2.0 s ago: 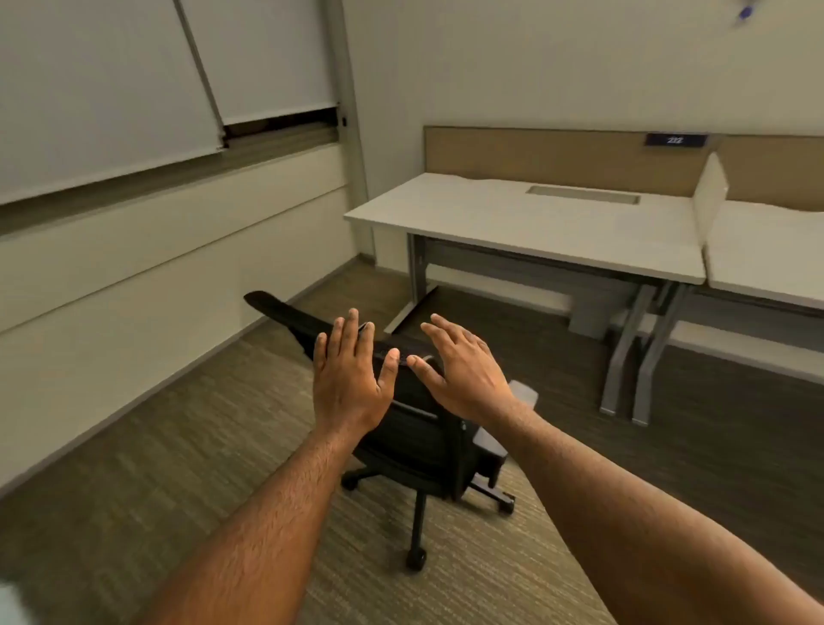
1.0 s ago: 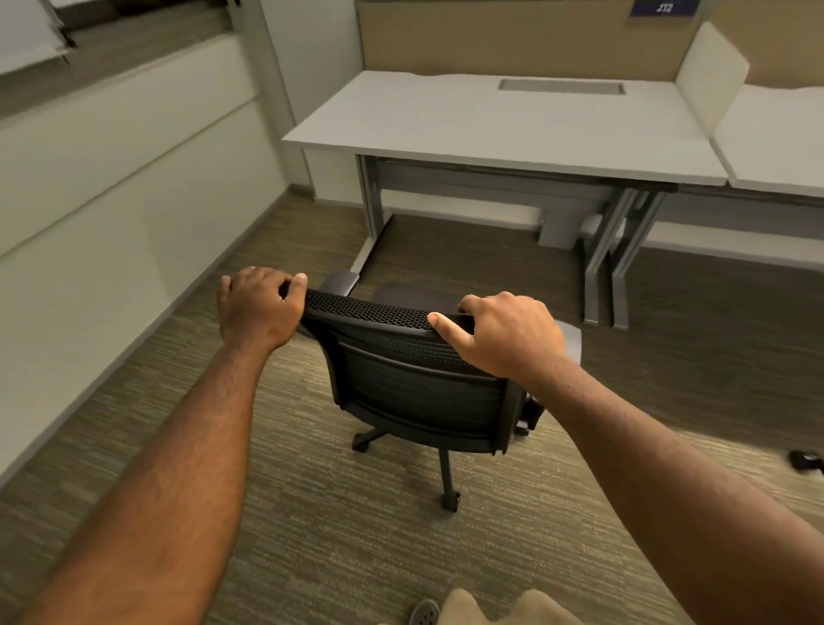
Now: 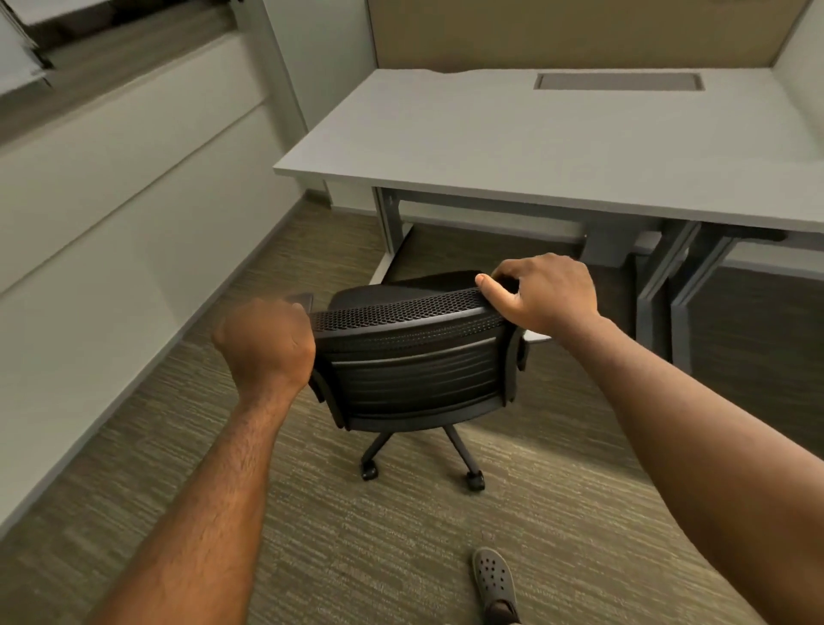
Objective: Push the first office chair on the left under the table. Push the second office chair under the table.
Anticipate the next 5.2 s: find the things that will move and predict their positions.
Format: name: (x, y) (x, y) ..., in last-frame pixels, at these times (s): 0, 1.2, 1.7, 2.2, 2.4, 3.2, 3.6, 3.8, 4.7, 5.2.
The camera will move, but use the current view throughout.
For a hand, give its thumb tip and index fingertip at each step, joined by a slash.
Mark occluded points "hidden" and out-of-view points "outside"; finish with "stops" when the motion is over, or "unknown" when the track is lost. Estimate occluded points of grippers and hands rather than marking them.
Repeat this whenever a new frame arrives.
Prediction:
black mesh-back office chair: (415, 367) (394, 265) (416, 328) stops
left hand: (287, 306)/(285, 324) (327, 248)/(295, 238) (416, 414)/(388, 383) outside outside unknown
right hand: (477, 272)/(493, 279) (449, 248)/(463, 214) (549, 441)/(583, 397) outside outside unknown

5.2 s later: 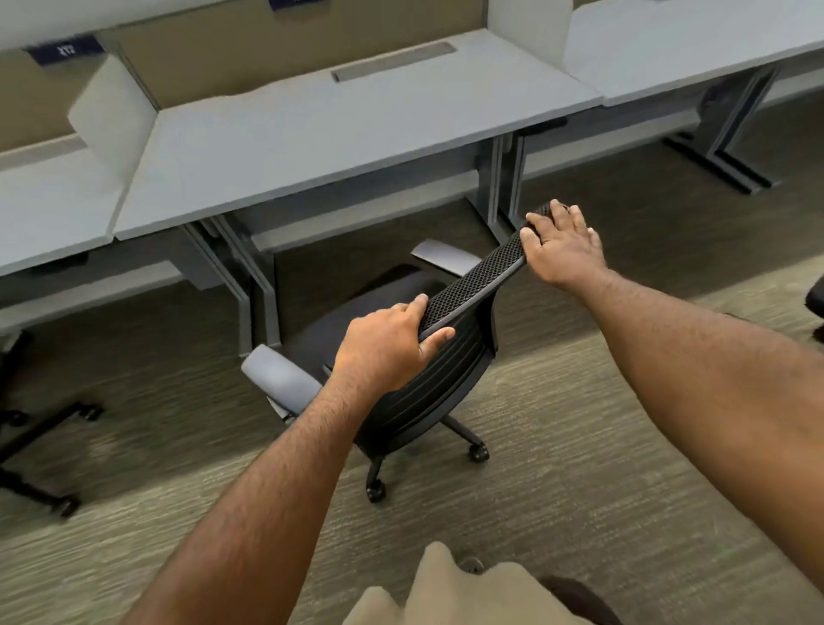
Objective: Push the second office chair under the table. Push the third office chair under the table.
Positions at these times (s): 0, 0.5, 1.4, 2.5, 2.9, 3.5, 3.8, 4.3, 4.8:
black mesh-back office chair: (406, 361) (402, 303) (518, 222) stops
black mesh-back office chair: (815, 303) (815, 303) (815, 303) (815, 303) (815, 303) (815, 303) (815, 303) (815, 303) outside
left hand: (452, 328)/(424, 288) (418, 225)/(391, 222) (463, 203)/(451, 183) (754, 423)/(727, 391) outside outside outside outside outside
right hand: (527, 231)/(532, 216) (484, 170)/(493, 159) (494, 177)/(507, 162) outside outside outside outside outside outside

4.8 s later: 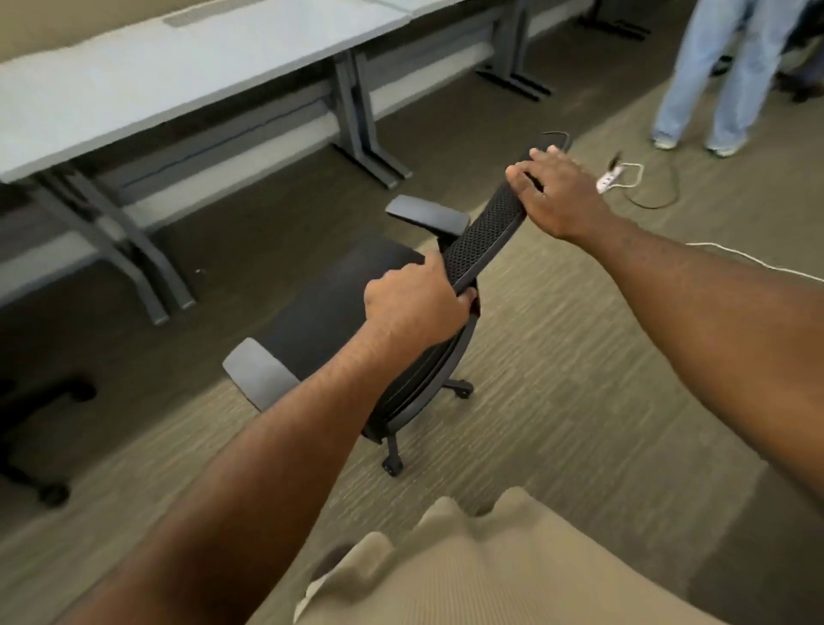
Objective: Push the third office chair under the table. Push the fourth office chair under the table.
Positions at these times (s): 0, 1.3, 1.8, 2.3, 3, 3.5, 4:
black mesh-back office chair: (380, 322) (317, 215) (291, 154) (300, 111) (188, 147) hidden hidden
left hand: (472, 285)/(437, 268) (242, 117)/(205, 117) (232, 94)/(188, 85) (240, 132)/(194, 142) (78, 340)/outside outside outside
right hand: (513, 170)/(521, 167) (334, 65)/(344, 75) (294, 40)/(303, 49) (234, 73)/(222, 58) (57, 307)/(3, 305) outside outside

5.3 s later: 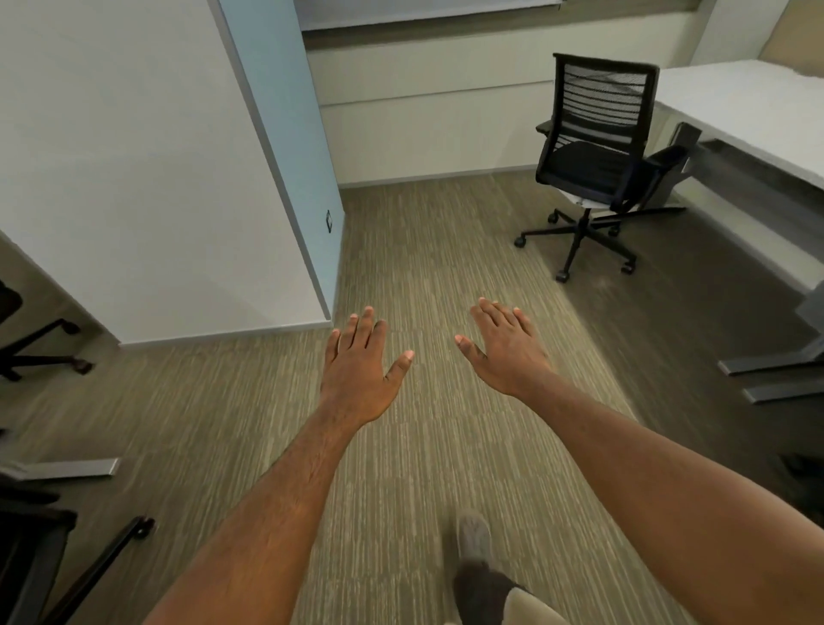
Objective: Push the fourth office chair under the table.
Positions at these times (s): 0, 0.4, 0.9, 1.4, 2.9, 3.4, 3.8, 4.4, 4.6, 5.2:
black mesh-back office chair: (595, 161) (595, 161) (595, 161) (595, 161) (590, 149) (586, 148) (583, 145) (572, 148) (570, 148) (579, 143)
left hand: (404, 347)/(376, 312) (404, 236)/(383, 221) (412, 164)/(397, 154) (428, 124)/(422, 119) (569, 53)/(574, 51) (578, 52)/(571, 65) (572, 56)/(561, 69) (558, 57)/(554, 68) (556, 56)/(553, 67) (570, 57)/(580, 46)
right hand: (460, 331)/(476, 301) (450, 231)/(463, 213) (449, 168)/(461, 160) (460, 133)/(474, 127) (606, 59)/(633, 66) (606, 69)/(632, 77) (593, 72)/(619, 80) (579, 67)/(596, 83) (577, 62)/(589, 83) (587, 58)/(620, 56)

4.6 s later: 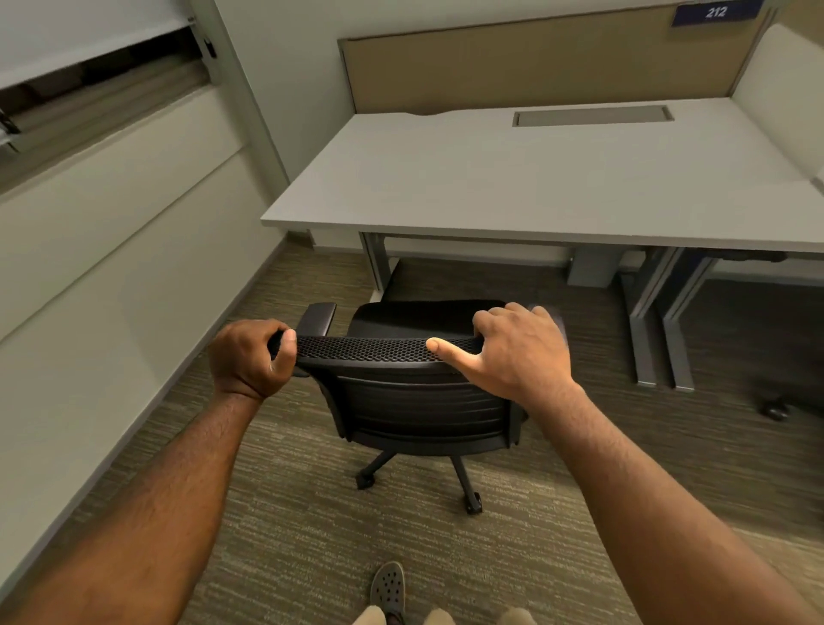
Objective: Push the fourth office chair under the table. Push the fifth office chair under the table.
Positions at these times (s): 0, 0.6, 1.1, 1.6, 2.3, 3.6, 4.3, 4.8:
black mesh-back office chair: (422, 393) (444, 383) (458, 356) (472, 316) (494, 281) (465, 303) stops
left hand: (287, 323)/(287, 335) (314, 297)/(295, 255) (350, 265)/(323, 224) (389, 223)/(368, 207) (425, 186)/(408, 176) (734, 254)/(721, 215) outside unknown
right hand: (434, 337)/(485, 347) (451, 316)/(488, 257) (480, 270)/(521, 211) (510, 219)/(542, 175) (539, 185)/(569, 156) (801, 311)/outside unknown

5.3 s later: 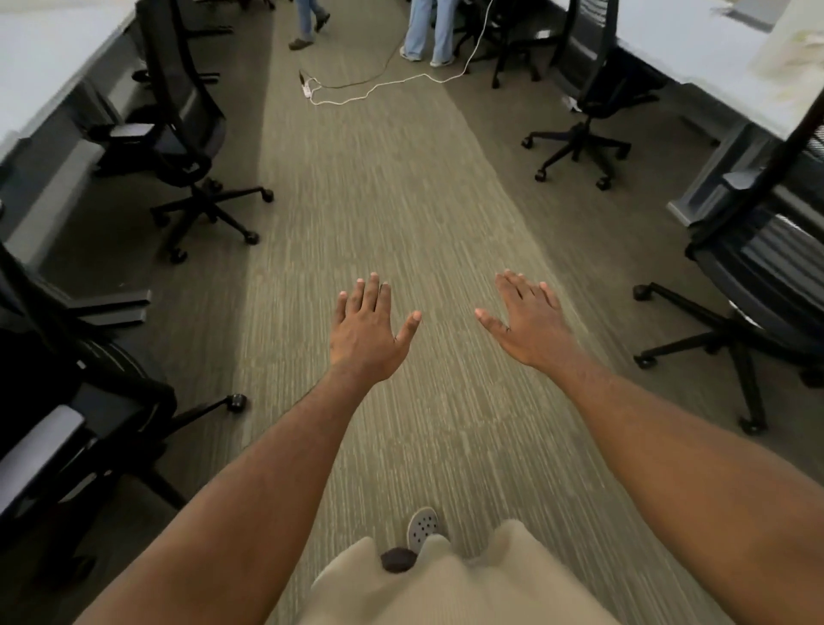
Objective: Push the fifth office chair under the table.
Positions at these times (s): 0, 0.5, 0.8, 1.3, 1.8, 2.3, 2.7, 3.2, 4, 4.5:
black mesh-back office chair: (64, 412) (64, 412) (64, 412) (64, 412) (64, 412) (49, 357) (25, 348) outside outside outside
left hand: (414, 313)/(378, 281) (337, 233)/(304, 222) (260, 210)/(222, 212) (117, 207)/(64, 213) outside outside outside outside outside outside
right hand: (482, 309)/(501, 274) (396, 216)/(405, 198) (328, 178)/(329, 170) (168, 174)/(151, 169) (16, 137)/outside outside outside outside outside outside

